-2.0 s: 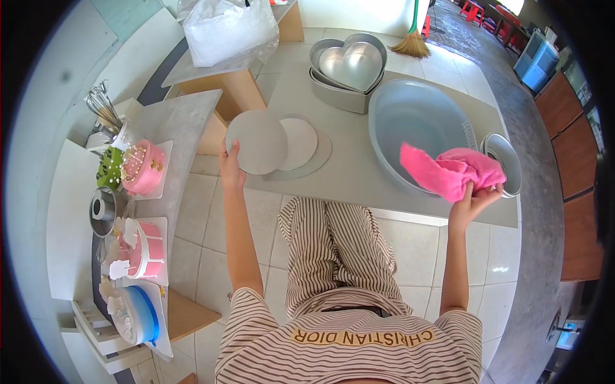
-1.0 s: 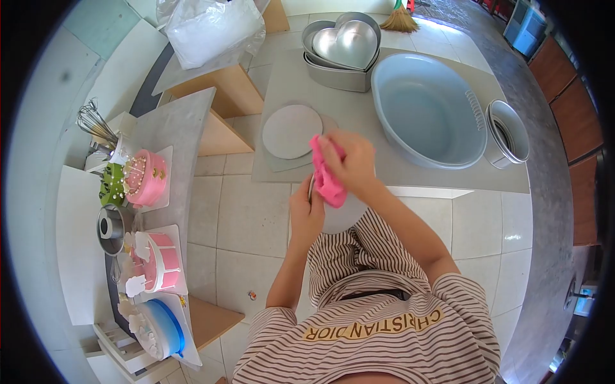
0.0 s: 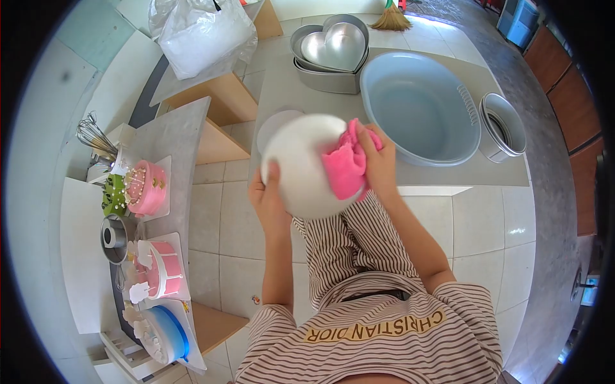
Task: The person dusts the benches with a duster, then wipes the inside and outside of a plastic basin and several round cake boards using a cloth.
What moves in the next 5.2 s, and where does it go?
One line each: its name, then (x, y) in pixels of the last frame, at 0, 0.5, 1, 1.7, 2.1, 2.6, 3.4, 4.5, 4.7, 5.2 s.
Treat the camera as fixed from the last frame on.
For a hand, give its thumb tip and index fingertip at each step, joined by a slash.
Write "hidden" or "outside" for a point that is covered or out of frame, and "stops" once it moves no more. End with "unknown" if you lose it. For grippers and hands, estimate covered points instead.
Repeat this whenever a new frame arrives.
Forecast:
pink cloth: (348, 163) (342, 193) (346, 181) (349, 167) (325, 111) (334, 101) (325, 102) (305, 124) (329, 126) (297, 118)
round silver cake board: (312, 166) (322, 200) (327, 149) (338, 123) (344, 123) (302, 117) (286, 109) (282, 114) (279, 122) (311, 123)
left hand: (293, 165)/(294, 155) (299, 178)/(302, 165) (286, 162)/(291, 152) (291, 141)/(298, 129) (296, 138)/(305, 126) (259, 135)/(276, 117) (240, 128)/(258, 111) (234, 130)/(253, 114) (233, 140)/(242, 125) (271, 136)/(290, 126)
right hand: (359, 130)/(354, 136) (334, 173)/(337, 165) (368, 158)/(365, 160) (370, 144)/(374, 137) (308, 145)/(306, 123) (315, 125)/(311, 104) (312, 123)/(310, 98) (300, 168)/(284, 142) (324, 141)/(319, 109) (295, 155)/(297, 119)

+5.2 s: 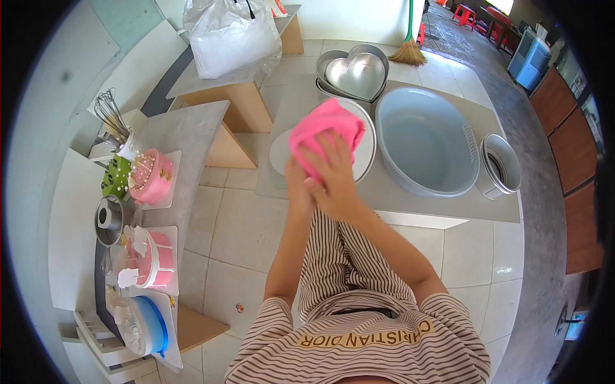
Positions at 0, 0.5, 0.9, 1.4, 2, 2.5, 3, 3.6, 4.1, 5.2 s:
pink cloth: (325, 134) (334, 136) (335, 138) (353, 106) (338, 158) (346, 137) (324, 131) (375, 153) (362, 129) (319, 161)
round silver cake board: (333, 141) (313, 136) (303, 136) (320, 149) (322, 145) (310, 148) (344, 158) (323, 165) (330, 154) (290, 132)
left hand: (296, 147)/(313, 141) (267, 144)/(291, 133) (260, 143)/(284, 132) (281, 148)/(296, 143) (286, 148)/(304, 145) (275, 147)/(292, 143) (285, 153)/(304, 149) (269, 156)/(286, 149) (290, 156)/(313, 149) (251, 156)/(273, 139)
right hand: (317, 167)/(324, 136) (320, 166)/(314, 143) (317, 173)/(313, 151) (325, 145)/(325, 123) (325, 188)/(323, 165) (332, 178)/(334, 146) (309, 194)/(309, 148) (349, 164)/(355, 139) (332, 162)/(329, 138) (305, 192)/(301, 168)

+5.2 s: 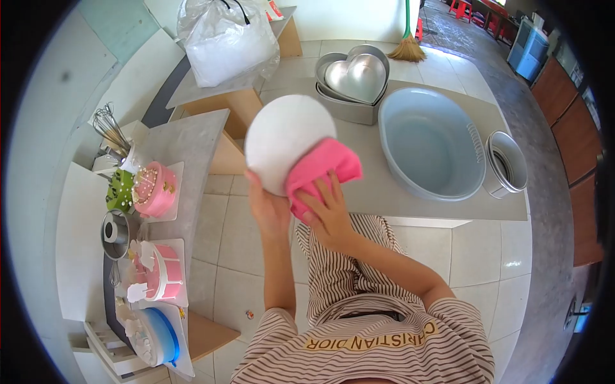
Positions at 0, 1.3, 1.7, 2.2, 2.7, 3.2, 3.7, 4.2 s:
pink cloth: (322, 174) (352, 126) (345, 135) (323, 183) (322, 180) (355, 201) (420, 198) (447, 158)
round silver cake board: (290, 145) (336, 175) (320, 175) (338, 162) (318, 182) (330, 185) (384, 170) (424, 141)
smaller round silver cake board: (281, 160) (281, 160) (281, 160) (281, 160) (281, 160) (281, 160) (281, 160) (300, 158)
left hand: (251, 173)/(274, 153) (279, 184)/(301, 167) (266, 182)/(285, 168) (279, 174)/(300, 163) (338, 179)/(330, 174) (321, 153)/(329, 169) (313, 148)/(315, 163) (285, 171)/(264, 167)
right hand: (309, 206)/(304, 182) (336, 171)/(331, 150) (328, 184)/(325, 156) (325, 225)/(317, 204) (329, 231)/(322, 215) (349, 228)/(355, 191) (422, 162)/(420, 166) (445, 131)/(443, 134)

